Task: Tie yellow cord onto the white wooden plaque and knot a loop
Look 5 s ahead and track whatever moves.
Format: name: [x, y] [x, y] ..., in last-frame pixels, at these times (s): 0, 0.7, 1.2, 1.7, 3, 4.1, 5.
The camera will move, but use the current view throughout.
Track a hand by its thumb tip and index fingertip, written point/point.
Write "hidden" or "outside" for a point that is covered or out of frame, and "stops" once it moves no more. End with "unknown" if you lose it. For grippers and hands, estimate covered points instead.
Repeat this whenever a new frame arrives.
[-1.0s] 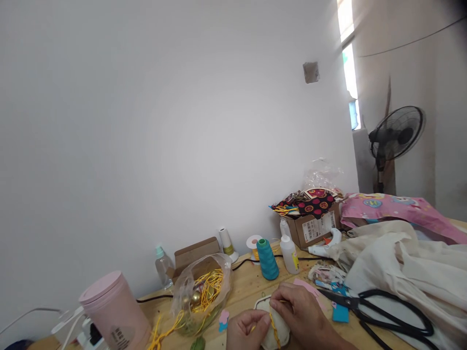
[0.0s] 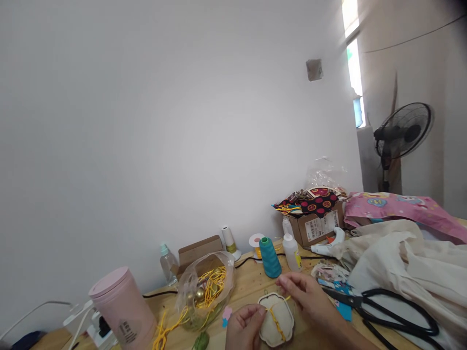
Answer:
yellow knotted cord: [271, 312] [272, 322] [272, 320] [272, 317] [278, 320] stops
left hand: [265, 305]/[267, 313] [268, 310]/[271, 325] [267, 308]/[268, 325] [268, 307]/[272, 325] [276, 315]/[277, 321] stops
right hand: [280, 276]/[277, 286] [274, 317]/[277, 326] [279, 297]/[281, 308] [273, 318]/[271, 321] [275, 295]/[282, 310] [275, 310]/[270, 308] [275, 304]/[272, 303]

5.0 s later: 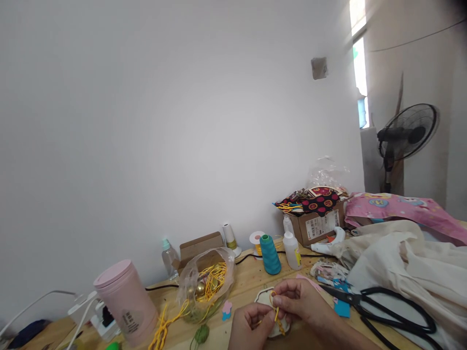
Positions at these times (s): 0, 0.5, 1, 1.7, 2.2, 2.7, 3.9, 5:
yellow knotted cord: [277, 314] [278, 314] [272, 316] [267, 317] [269, 319] [267, 309] [272, 311] [273, 308]
left hand: [277, 310]/[279, 316] [276, 309]/[277, 315] [272, 307]/[272, 315] [266, 302]/[268, 312] [267, 307]/[267, 316] unknown
right hand: [274, 298]/[271, 298] [274, 294]/[276, 297] [277, 283]/[281, 292] [286, 269]/[285, 281] [274, 290]/[273, 309] [271, 320]/[263, 323] [272, 301]/[269, 308] [274, 293]/[275, 296]

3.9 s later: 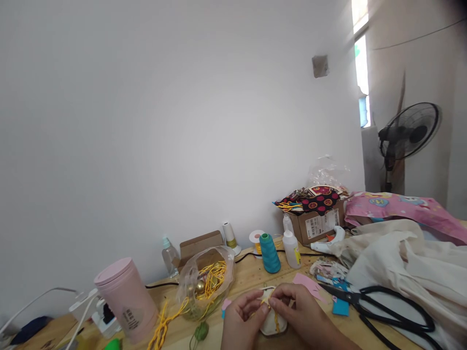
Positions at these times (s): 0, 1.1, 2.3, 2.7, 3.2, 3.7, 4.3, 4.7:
left hand: [269, 305]/[265, 294] [266, 301]/[263, 294] [266, 303]/[268, 301] [275, 313]/[277, 314] [272, 310]/[273, 309] [273, 310]/[273, 313] [270, 309]/[269, 308] [267, 303]/[267, 310]
right hand: [271, 300]/[269, 307] [273, 292]/[275, 295] [276, 278]/[278, 284] [275, 282]/[278, 288] [279, 275]/[281, 283] [281, 274]/[282, 280] [280, 301]/[272, 289] [271, 309]/[265, 306]

